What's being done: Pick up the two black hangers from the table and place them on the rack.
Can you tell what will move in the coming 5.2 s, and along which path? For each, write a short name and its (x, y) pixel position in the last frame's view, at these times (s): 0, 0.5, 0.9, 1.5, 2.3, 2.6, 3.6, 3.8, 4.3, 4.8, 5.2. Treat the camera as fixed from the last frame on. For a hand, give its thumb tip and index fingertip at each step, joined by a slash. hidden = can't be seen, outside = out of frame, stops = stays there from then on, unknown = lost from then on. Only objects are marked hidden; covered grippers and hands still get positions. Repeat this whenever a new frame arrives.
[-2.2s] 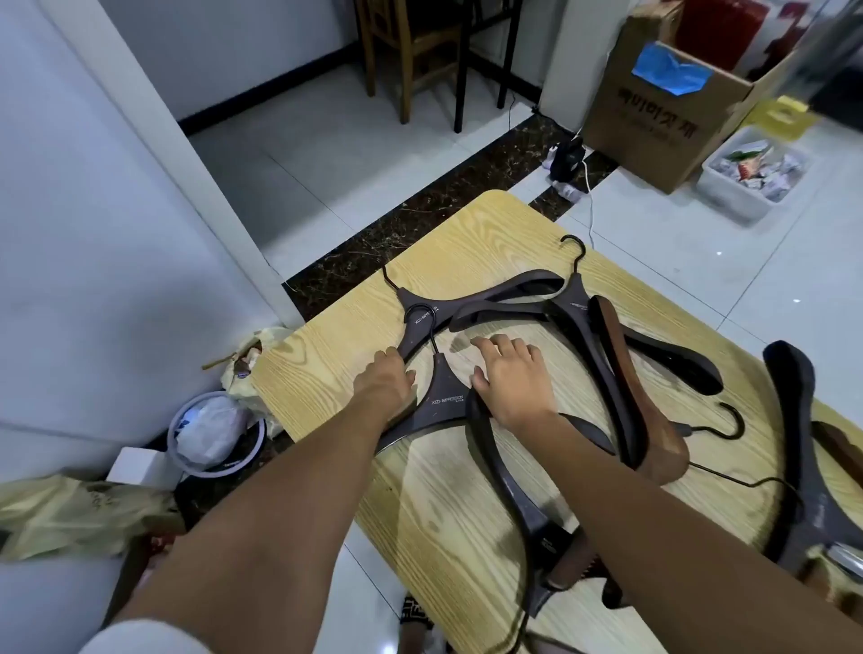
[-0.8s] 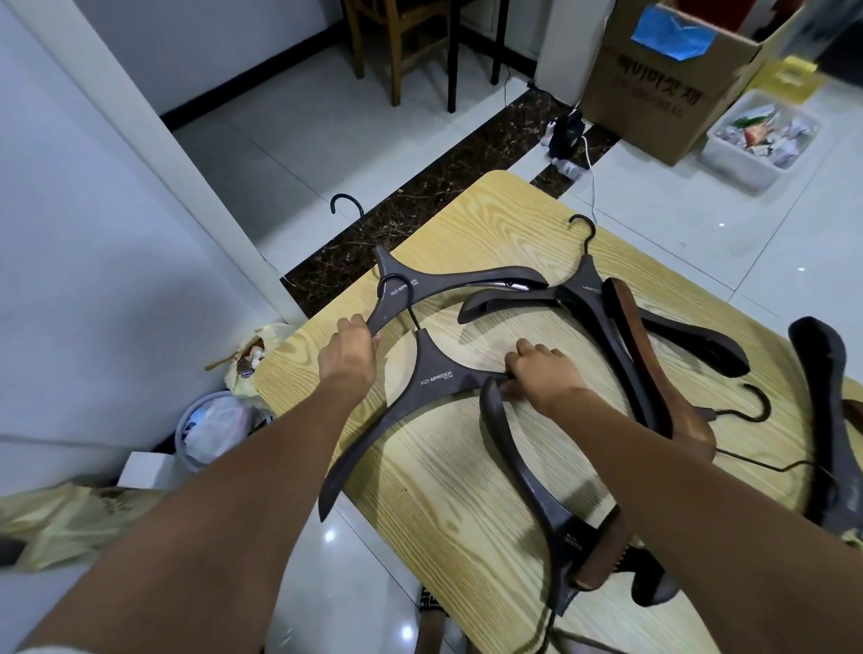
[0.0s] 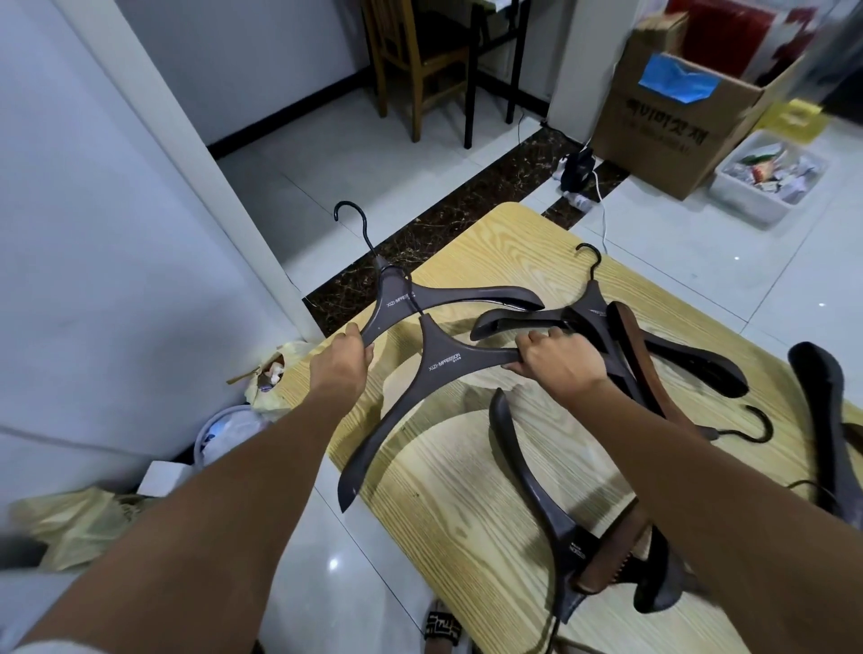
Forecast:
black plastic hanger: (395, 295) (402, 279) (347, 195) (109, 159) hidden hidden hidden hidden hidden hidden hidden
black plastic hanger: (442, 356) (443, 321) (399, 269) (123, 354) hidden hidden hidden hidden hidden hidden hidden
left hand: (367, 340)/(353, 341) (368, 315)/(340, 311) (296, 255)/(268, 261) outside unknown
right hand: (505, 359)/(527, 336) (510, 335)/(542, 306) (497, 292)/(537, 243) (333, 348)/(403, 265) unknown

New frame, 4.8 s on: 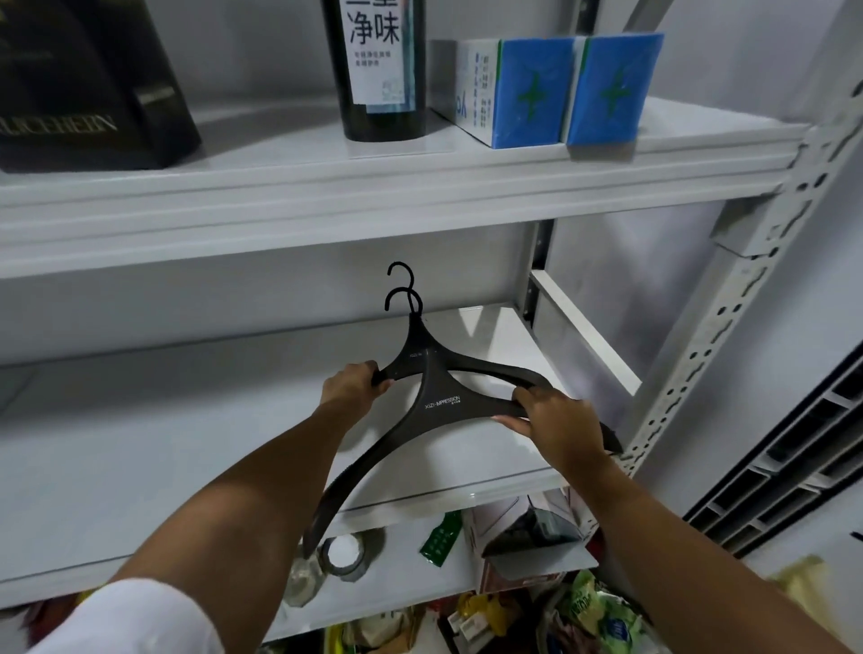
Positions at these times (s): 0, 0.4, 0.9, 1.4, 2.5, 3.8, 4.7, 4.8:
black plastic hanger: (418, 347) (436, 351) (434, 350) (435, 349) (435, 349) (435, 349) hidden hidden
black plastic hanger: (440, 395) (461, 393) (455, 380) (436, 375) (442, 375) (442, 375) hidden hidden
left hand: (389, 375)/(374, 379) (409, 370)/(396, 374) (397, 356)/(388, 345) (414, 387)/(400, 359) (421, 359)/(414, 330) outside unknown
right hand: (493, 408)/(526, 412) (510, 400)/(544, 407) (500, 387)/(523, 380) (479, 376)/(502, 376) (477, 368)/(495, 345) outside unknown

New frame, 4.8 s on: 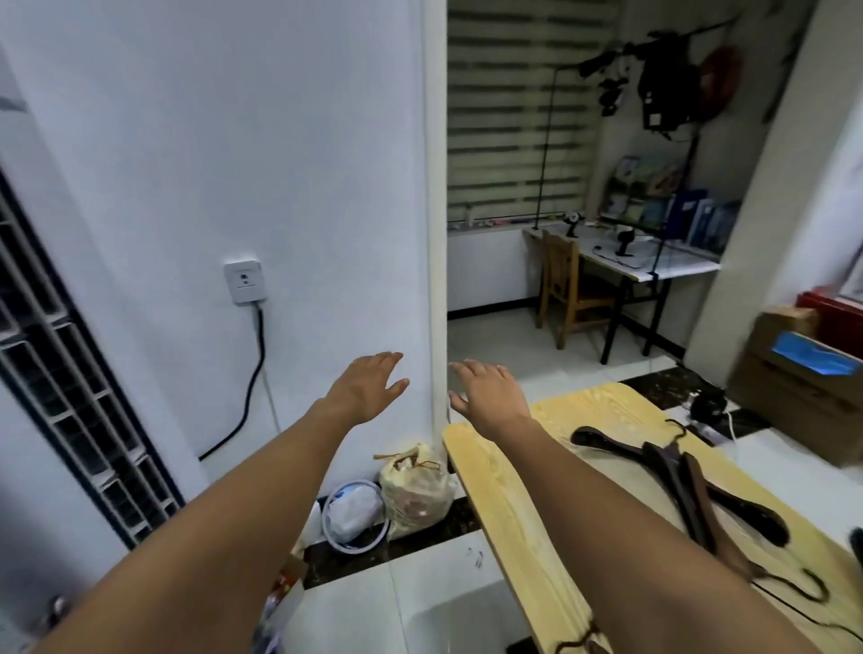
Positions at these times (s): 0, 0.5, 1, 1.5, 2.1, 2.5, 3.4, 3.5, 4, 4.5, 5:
black plastic hanger: (667, 458) (667, 458) (667, 458) (667, 458) (667, 456) (667, 459) (656, 411) (656, 405) (659, 384) (682, 370) (739, 437)
left hand: (406, 377)/(397, 350) (577, 410)/(568, 383) (650, 437)/(645, 414) (647, 434)/(648, 419) (628, 453)/(620, 445) (635, 453)/(621, 448) (618, 404)/(607, 395) (618, 399)/(605, 391) (616, 382)/(606, 372) (639, 374)/(621, 367) (690, 432)/(670, 420)
right hand: (452, 387)/(453, 358) (625, 424)/(626, 398) (705, 461)/(709, 441) (682, 448)/(694, 436) (679, 456)/(690, 447) (693, 464)/(703, 457) (702, 466)/(711, 463) (703, 466)/(712, 461) (720, 479)/(729, 471) (741, 491)/(753, 482) (836, 610)/outside

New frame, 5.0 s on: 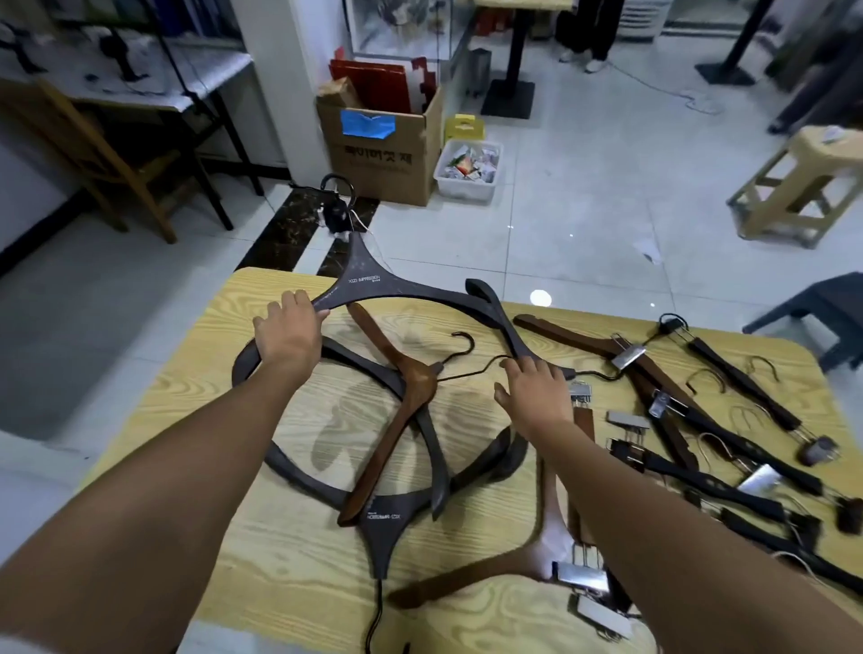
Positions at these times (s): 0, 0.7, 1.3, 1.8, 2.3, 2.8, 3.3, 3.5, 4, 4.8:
black plastic hanger: (363, 276) (416, 272) (416, 256) (399, 235) (351, 242) (346, 243) (280, 275) (234, 294) outside hidden
black plastic hanger: (531, 361) (537, 373) (541, 362) (563, 333) (530, 251) (422, 161) (291, 173) (188, 204) outside hidden
left hand: (322, 310)/(297, 308) (375, 296)/(355, 293) (375, 280)/(352, 276) (353, 266)/(327, 265) (303, 280)/(276, 289) (297, 274)/(263, 276) (227, 315)/(193, 325) (177, 351)/(143, 369) outside unknown
right hand: (496, 381)/(506, 362) (523, 419)/(544, 401) (525, 416)/(527, 415) (520, 372)/(545, 380) (545, 336)/(554, 316) (496, 247)/(504, 223) (386, 258)/(382, 224) (319, 290)/(305, 240) outside unknown

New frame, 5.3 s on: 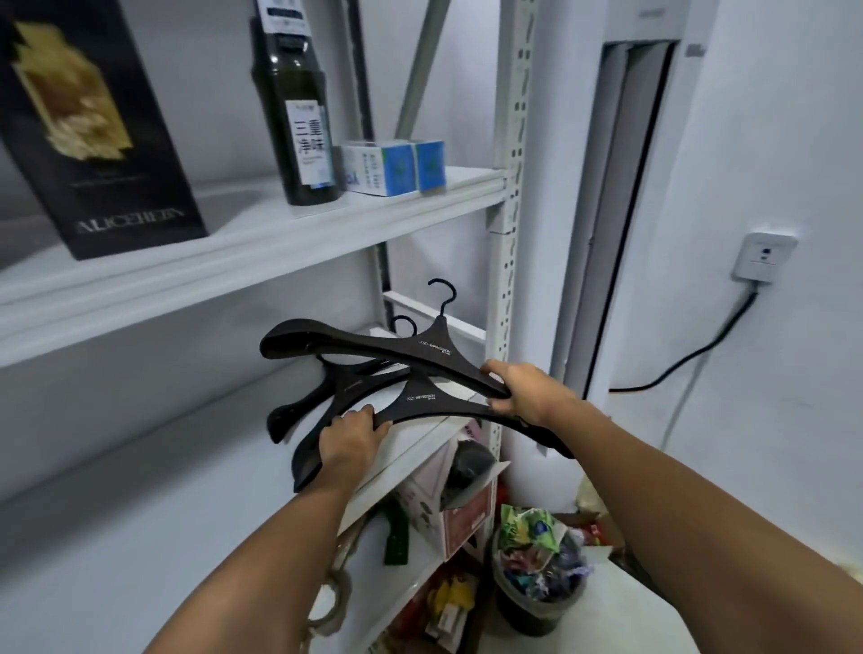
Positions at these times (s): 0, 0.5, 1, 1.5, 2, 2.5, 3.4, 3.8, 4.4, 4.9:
black plastic hanger: (421, 396) (377, 399) stops
black plastic hanger: (433, 347) (376, 339) (361, 327) (361, 336) (312, 352) (177, 435) (121, 490) stops
left hand: (388, 418)/(367, 423) (351, 425)/(331, 433) (361, 425)/(342, 433) (362, 418)/(341, 413) (320, 394)/(312, 392) (150, 460)/(128, 431) (63, 514)/(52, 484) (64, 503)/(52, 474) (106, 463)/(90, 432) (235, 382)/(221, 346)
right hand: (486, 399)/(480, 376) (434, 378)/(426, 357) (414, 357)/(404, 343) (413, 365)/(399, 350) (369, 372)/(355, 357) (261, 436)/(245, 420) (205, 469)/(192, 460) (212, 462)/(204, 456) (170, 444)/(155, 420) (269, 376)/(254, 344)

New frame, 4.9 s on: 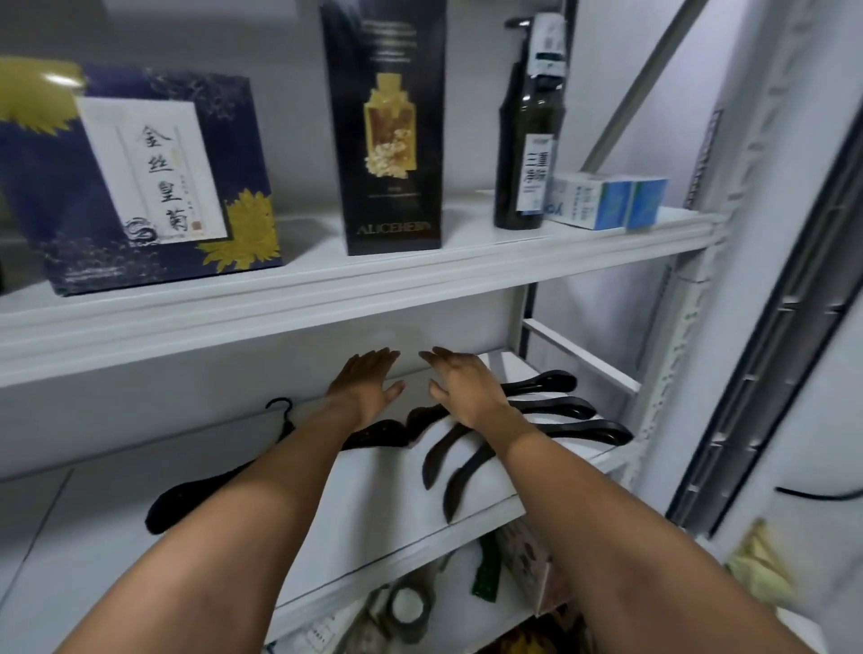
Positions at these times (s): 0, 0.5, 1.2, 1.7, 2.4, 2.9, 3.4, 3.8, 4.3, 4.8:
left hand: (403, 377)/(395, 343) (582, 408)/(571, 368) outside outside unknown
right hand: (432, 380)/(423, 347) (637, 415)/(627, 375) outside outside unknown

